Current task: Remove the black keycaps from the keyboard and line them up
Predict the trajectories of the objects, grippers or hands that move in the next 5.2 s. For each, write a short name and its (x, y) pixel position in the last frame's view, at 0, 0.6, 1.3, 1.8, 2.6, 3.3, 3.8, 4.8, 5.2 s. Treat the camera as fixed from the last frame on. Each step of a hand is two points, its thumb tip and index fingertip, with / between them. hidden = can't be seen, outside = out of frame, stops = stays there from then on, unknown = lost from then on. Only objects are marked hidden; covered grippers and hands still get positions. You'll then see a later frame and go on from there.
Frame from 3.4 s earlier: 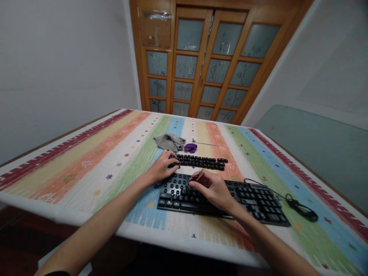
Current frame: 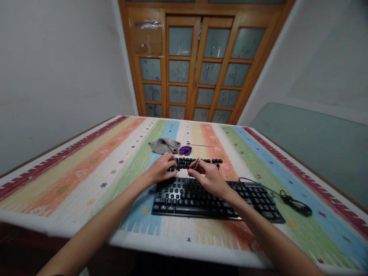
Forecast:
metal wire keycap puller: (194, 165) (198, 166) (197, 175) (190, 181) (188, 170) (195, 165) (199, 163) (202, 163) (201, 167)
black keycap: hidden hidden hidden hidden (186, 185) (188, 181) (186, 178) (181, 169) (180, 168)
left hand: (177, 171)/(176, 170) (177, 171)/(176, 171) (177, 171)/(178, 170) (178, 183)/(178, 183) (177, 183)/(177, 183) (185, 188)/(184, 185) (185, 181)/(184, 180) (181, 171)/(180, 171) (181, 170)/(179, 171)
right hand: (189, 170)/(190, 171) (192, 172)/(193, 172) (190, 182)/(192, 182) (184, 189)/(187, 190) (182, 176)/(184, 179) (190, 172)/(191, 172) (193, 169)/(194, 169) (197, 169)/(197, 169) (194, 173)/(195, 173)

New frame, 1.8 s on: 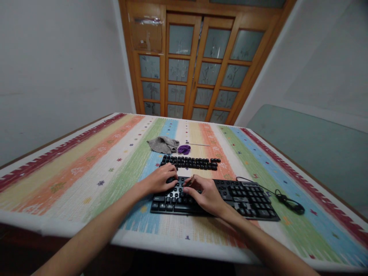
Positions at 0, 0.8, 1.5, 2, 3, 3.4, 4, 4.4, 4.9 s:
metal wire keycap puller: (189, 180) (187, 169) (195, 164) (199, 162) (202, 162) (200, 166) (200, 175) (198, 177) (188, 183)
black keycap: hidden (185, 184) (187, 180) (185, 177) (180, 168) stops
left hand: (177, 181)/(177, 182) (176, 182)/(176, 182) (184, 187)/(184, 184) (185, 180)/(184, 179) (180, 170)/(178, 170) (180, 169)/(178, 170) (179, 176)/(181, 174) (176, 182)/(179, 182) (176, 182)/(179, 181)
right hand: (184, 188)/(186, 188) (181, 174)/(184, 177) (189, 170)/(190, 171) (193, 168)/(194, 168) (196, 168)/(197, 168) (194, 172)/(194, 172) (194, 183)/(194, 182) (191, 184)/(193, 183) (183, 192)/(185, 192)

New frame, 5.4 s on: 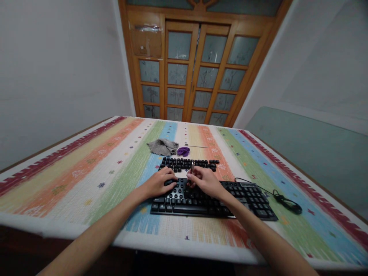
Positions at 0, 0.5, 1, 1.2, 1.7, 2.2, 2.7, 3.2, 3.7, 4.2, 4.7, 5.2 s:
metal wire keycap puller: (192, 169) (194, 168) (197, 167) (198, 168) (203, 165) (205, 165) (204, 167) (204, 168) (208, 176) (204, 183) (195, 188) (194, 176)
black keycap: (190, 184) (188, 183) (188, 182) (187, 181) (185, 171) stops
left hand: (175, 184)/(177, 182) (183, 188)/(183, 183) (188, 188)/(187, 186) (186, 187)/(185, 185) (184, 173)/(183, 172) (182, 171)/(181, 171) (183, 171)/(182, 172) (183, 171)/(182, 171) (183, 185)/(186, 181) (182, 189)/(186, 185) stops
right hand: (186, 176)/(187, 178) (190, 174)/(191, 175) (192, 174)/(192, 174) (193, 175)/(193, 175) (198, 171)/(198, 171) (199, 172)/(200, 171) (198, 173)/(199, 173) (198, 173)/(198, 172) (202, 183)/(201, 181) (199, 190)/(200, 189) (192, 195)/(191, 194) (190, 182)/(192, 185)

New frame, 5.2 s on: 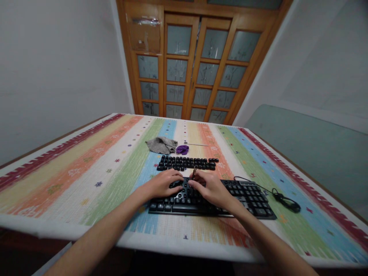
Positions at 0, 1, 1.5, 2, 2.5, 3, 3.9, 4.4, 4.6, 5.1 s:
metal wire keycap puller: (193, 175) (191, 168) (203, 163) (208, 161) (208, 161) (209, 161) (208, 162) (208, 164) stops
black keycap: hidden (190, 183) (197, 178) (199, 176) (197, 173) (194, 170) (189, 168) stops
left hand: (181, 189)/(185, 184) (181, 188)/(185, 183) (191, 186)/(193, 179) (197, 183)/(196, 181) (196, 176)/(200, 176) (193, 173)/(194, 171) (187, 170)/(190, 170) stops
right hand: (189, 182)/(191, 184) (188, 175)/(188, 178) (198, 168)/(197, 170) (203, 167)/(204, 169) (204, 165)/(203, 165) (206, 164)/(205, 163) (203, 167)/(203, 167) (202, 169)/(203, 168) stops

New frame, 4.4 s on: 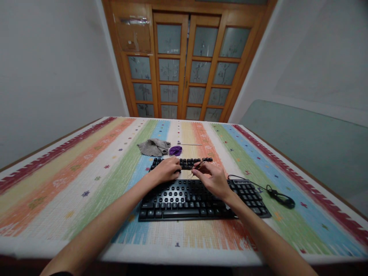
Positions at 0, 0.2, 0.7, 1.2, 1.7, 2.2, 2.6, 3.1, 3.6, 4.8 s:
metal wire keycap puller: (199, 165) (199, 165) (199, 166) (199, 177) (202, 181) (195, 185) (189, 191) (189, 177) (189, 177) (199, 164)
left hand: (177, 172)/(179, 173) (177, 172)/(179, 174) (178, 172)/(180, 172) (180, 186)/(183, 184) (179, 189)/(182, 188) (179, 190)/(182, 188) (179, 190)/(181, 188) (178, 190)/(181, 187) (178, 190)/(181, 187) (191, 191)/(193, 184)
right hand: (192, 171)/(194, 170) (193, 172)/(193, 170) (192, 173)/(193, 170) (193, 185)/(194, 182) (197, 189)/(197, 188) (190, 194)/(193, 194) (185, 199)/(186, 199) (184, 184)/(188, 187) (185, 183)/(188, 187) (194, 170)/(193, 171)

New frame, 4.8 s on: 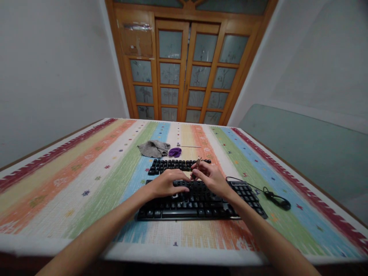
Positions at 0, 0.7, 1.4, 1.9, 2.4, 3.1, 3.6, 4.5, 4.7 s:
metal wire keycap puller: (197, 165) (204, 163) (207, 162) (206, 162) (205, 166) (204, 182) (192, 191) (194, 178) (194, 172)
black keycap: (191, 181) (188, 176) (185, 172) stops
left hand: (190, 192)/(191, 185) (187, 178)/(192, 176) (184, 174)/(184, 175) (182, 173)/(182, 175) (182, 172)/(183, 173) (180, 189)/(181, 187) stops
right hand: (193, 171)/(192, 171) (200, 166)/(199, 165) (203, 166)/(202, 165) (202, 167)/(201, 166) (199, 175)/(199, 172) (199, 188)/(200, 187) (190, 199)/(188, 195) (189, 183)/(191, 186) (190, 178)/(191, 183)

